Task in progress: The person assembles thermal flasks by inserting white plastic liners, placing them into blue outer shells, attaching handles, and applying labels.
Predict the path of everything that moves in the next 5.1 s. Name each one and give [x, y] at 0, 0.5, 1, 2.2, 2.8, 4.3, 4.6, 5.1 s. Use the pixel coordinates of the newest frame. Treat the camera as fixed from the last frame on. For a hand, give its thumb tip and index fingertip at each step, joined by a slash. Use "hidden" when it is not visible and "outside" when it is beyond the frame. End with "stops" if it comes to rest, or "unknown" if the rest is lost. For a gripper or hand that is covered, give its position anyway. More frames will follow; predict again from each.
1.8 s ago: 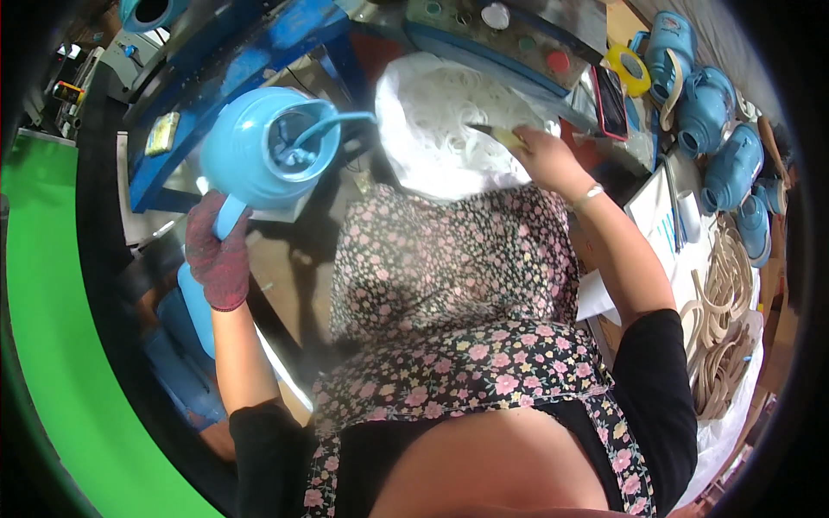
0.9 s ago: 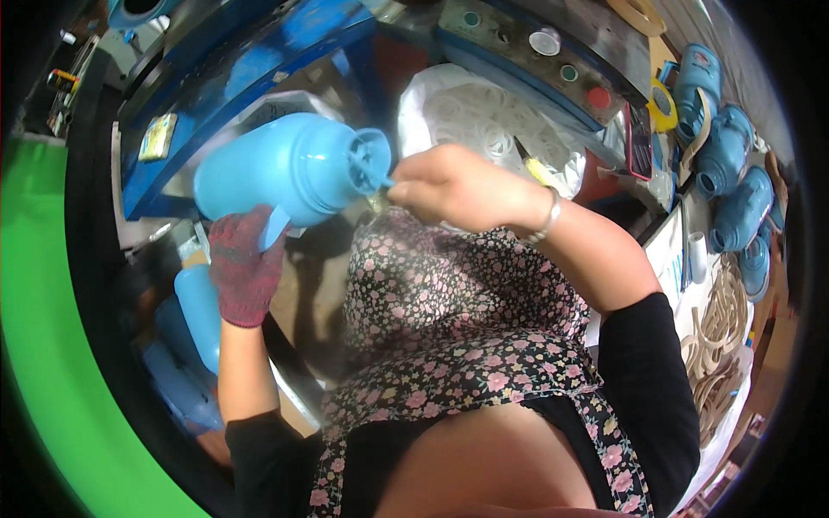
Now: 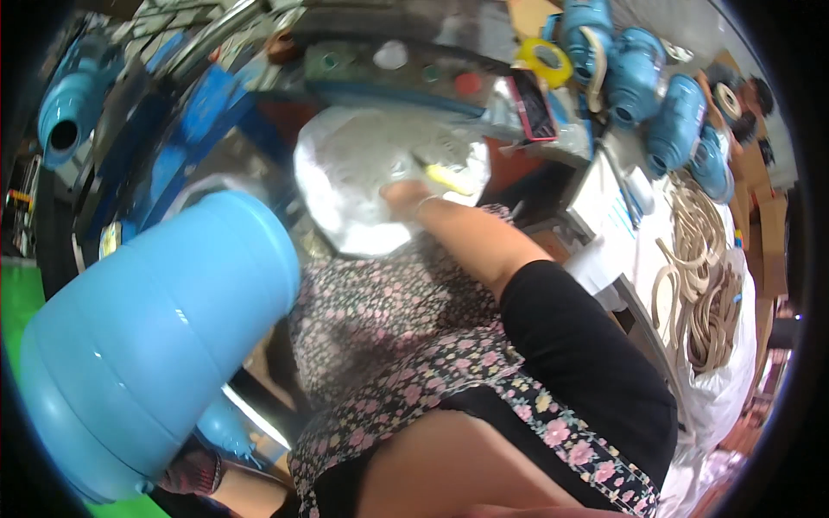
blue flask shell: [155, 339] [546, 384] [635, 389] [609, 353] [521, 263] [354, 167] [286, 61] [67, 104]
blue flask shell: [74, 101] [74, 101] [74, 101] [74, 101] [74, 101] [33, 120] [28, 228] [149, 365]
left hand: [159, 440]/[135, 430] [426, 362]/[406, 305] [490, 380]/[526, 306] [436, 409]/[474, 346] [444, 242]/[442, 206] [116, 148]/[92, 131] [86, 285]/[71, 278] [162, 468]/[154, 465]
right hand: [396, 208]/[395, 200] [407, 183]/[408, 178] [549, 314]/[506, 277] [594, 350]/[577, 305] [605, 219]/[607, 211] [519, 221]/[485, 174] [445, 65]/[418, 50] [77, 100]/[86, 111]

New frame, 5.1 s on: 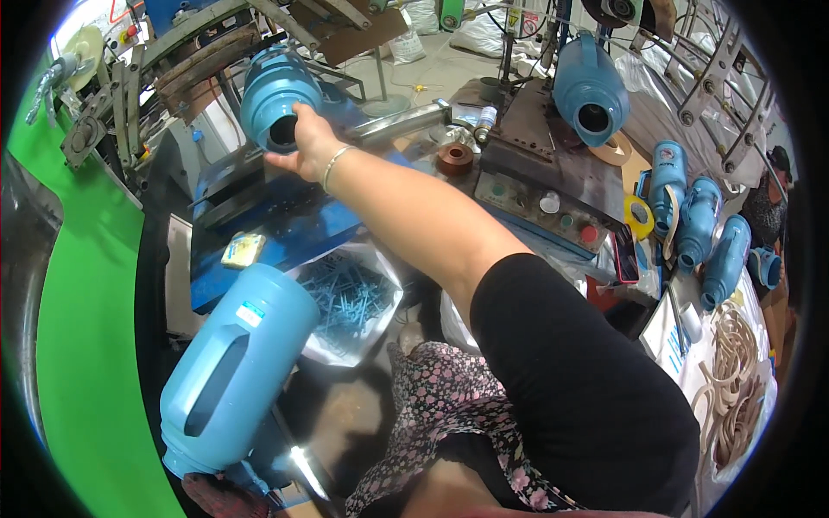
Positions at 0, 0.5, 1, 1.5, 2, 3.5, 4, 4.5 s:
blue flask shell: [281, 96] [514, 104] stops
blue flask shell: [240, 369] [470, 346] [651, 323] [673, 238] [614, 93] hidden hidden hidden
blue flask shell: [591, 88] [591, 88] [583, 80] [539, 283] [578, 379] [552, 393] [500, 387] [544, 383]
beige curved handle: hidden hidden hidden hidden hidden [631, 256] [594, 255] [566, 231]
left hand: [182, 460]/[169, 452] [388, 393]/[413, 361] [584, 134]/[567, 121] [327, 345]/[318, 300] [322, 406]/[326, 364] [576, 449]/[583, 417] [522, 333]/[514, 304] [541, 324]/[538, 306]
right hand: [299, 102]/[292, 117] [445, 393]/[428, 264] [671, 415]/[663, 388] [682, 318]/[665, 297] [599, 118]/[566, 112] [615, 309]/[607, 312] [591, 320]/[580, 309] [604, 319]/[598, 309]

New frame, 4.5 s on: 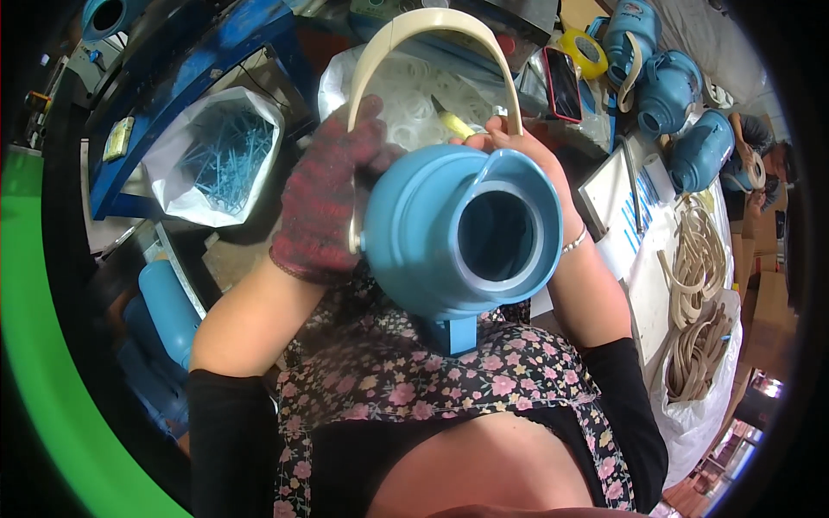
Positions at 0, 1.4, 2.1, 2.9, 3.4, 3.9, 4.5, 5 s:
blue flask shell: [460, 231] [741, 220] stops
blue flask shell: [170, 311] [170, 311] [144, 291] [408, 273] [611, 105] [692, 128] [204, 95] [457, 310]
yellow-handled knife: [453, 122] [453, 122] [453, 122] [453, 122] [453, 122] [461, 122] [468, 122] [434, 230]
beige curved handle: [434, 19] hidden hidden [751, 228] stops
small blue and white label: hidden hidden hidden [647, 244] [639, 219] [573, 140] hidden hidden
blue plastic sprue: hidden [212, 383] [157, 293] hidden hidden hidden hidden [459, 261]
left hand: [364, 127]/[384, 109] [245, 283]/[236, 280] [183, 311]/[169, 314] [402, 239]/[397, 195] [336, 139]/[393, 136] [354, 200]/[406, 179] [153, 296]/[101, 260] [276, 281]/[275, 237]
right hand: [498, 136]/[492, 123] [661, 179]/[657, 166] [596, 159]/[589, 150] [643, 242]/[644, 234] [637, 233]/[645, 221] [575, 153]/[601, 145] [484, 135]/[479, 123] [498, 222]/[490, 210]

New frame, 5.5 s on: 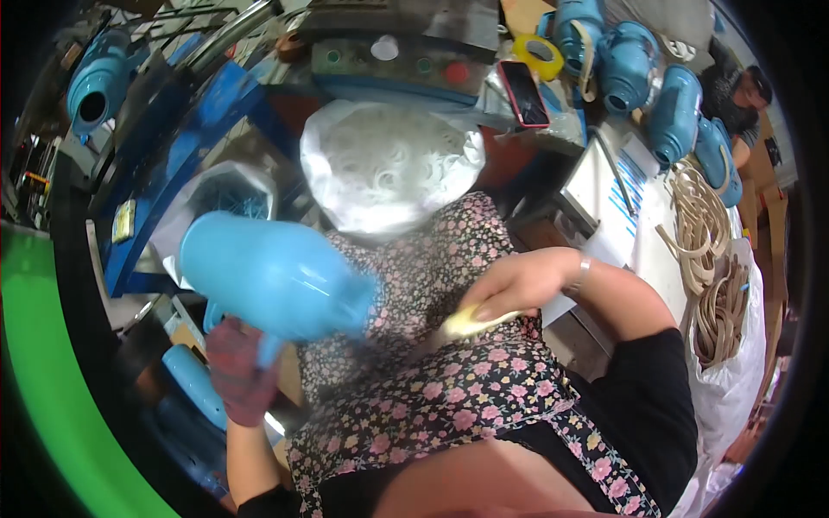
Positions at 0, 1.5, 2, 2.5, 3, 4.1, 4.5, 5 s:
blue flask shell: [101, 80] [101, 80] [101, 80] [101, 80] [101, 80] [70, 104] [79, 298] [162, 380]
blue flask shell: [275, 277] [204, 209] [468, 302] [496, 307] [508, 346] [295, 42] [177, 62] [80, 95]
yellow-handled knife: [460, 325] [434, 170] stops
white plastic ring: hidden [404, 124] [545, 219] [516, 308] hidden hidden hidden hidden
small blue and white label: hidden hidden hidden hidden hidden hidden [112, 208] [203, 326]
left hand: [269, 344]/[263, 322] [174, 308]/[151, 276] [468, 363]/[501, 261] [488, 351]/[494, 301] [486, 386]/[523, 362] [116, 150]/[96, 124] [84, 429]/[76, 434] [145, 447]/[131, 436]
right hand: [475, 310]/[468, 310] [413, 139]/[415, 139] [582, 207]/[544, 171] [574, 324]/[562, 314] [565, 355]/[565, 338] [416, 52]/[402, 56] [275, 33]/[270, 52] [104, 74]/[111, 95]

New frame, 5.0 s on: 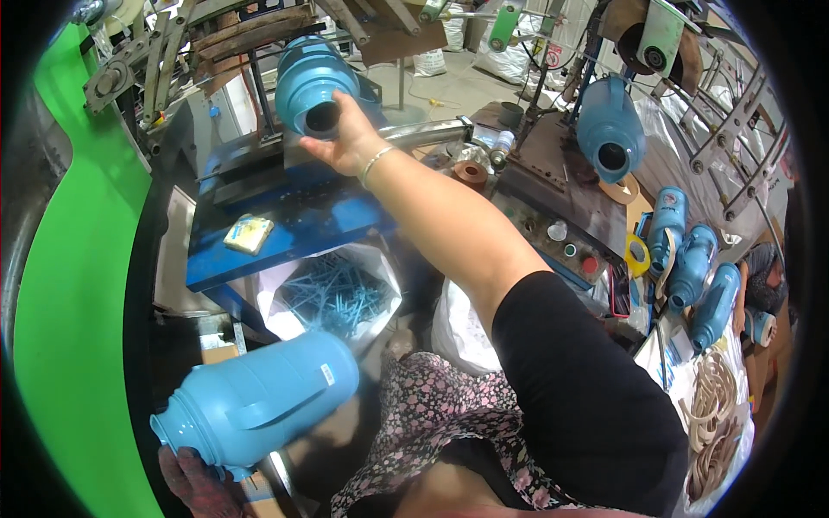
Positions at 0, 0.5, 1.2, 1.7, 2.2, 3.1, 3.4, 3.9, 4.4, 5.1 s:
blue flask shell: [259, 401] [643, 362] [660, 333] [619, 152] stops
blue flask shell: [610, 126] [610, 126] [603, 155] [497, 405] [521, 384] [543, 405] [543, 405] [552, 395] [534, 382] [731, 319]
blue flask shell: [315, 85] [305, 106] stops
beige curved handle: hidden hidden hidden hidden hidden [657, 344] [625, 227] [568, 264] [562, 259] hidden
small blue and white label: [328, 374] hidden hidden [549, 416] [532, 407] hidden hidden hidden hidden hidden
left hand: [179, 447]/[162, 425] [461, 394]/[503, 341] [570, 207]/[555, 190] [362, 421]/[384, 396] [442, 346]/[451, 307] [617, 343]/[623, 300] [555, 298]/[548, 289] [537, 346]/[533, 333] [552, 344]/[550, 338] [358, 391]/[348, 381]
right hand: [344, 91]/[325, 111] [544, 353]/[645, 233] [674, 408]/[660, 391] [599, 181]/[570, 172] [587, 296]/[584, 287] [689, 342]/[682, 338] [619, 319]/[608, 303] [590, 329]/[579, 326] [629, 335]/[619, 321] [721, 386]/[716, 382]

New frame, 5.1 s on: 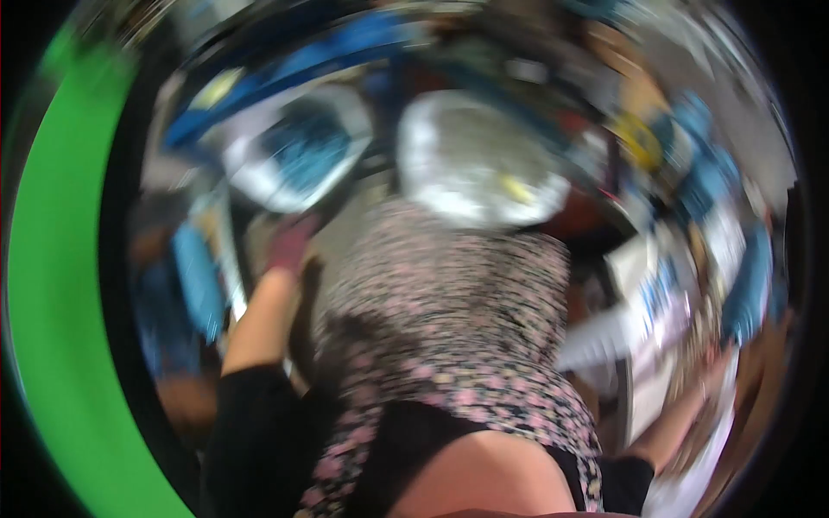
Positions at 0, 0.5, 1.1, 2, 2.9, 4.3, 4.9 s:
blue flask shell: [198, 281] [192, 290] [212, 285] [392, 124] [480, 212] [468, 202] [374, 147]
yellow-handled knife: [516, 189] [516, 189] [516, 189] [516, 189] [516, 189] [486, 205] [542, 197]
blue plastic sprue: hidden [218, 367] [206, 301] outside [515, 205] [496, 230] hidden
left hand: [308, 224]/[303, 216] [229, 300]/[231, 295] [229, 300]/[233, 306] [265, 134]/[301, 123] [368, 220]/[371, 202] [373, 218]/[373, 194] [319, 214]/[308, 192]
right hand: [716, 337]/[712, 329] [688, 251]/[687, 246] [649, 222]/[646, 218] [541, 208]/[541, 156] [491, 253]/[508, 228] [529, 196]/[521, 185] [546, 206]/[538, 196]

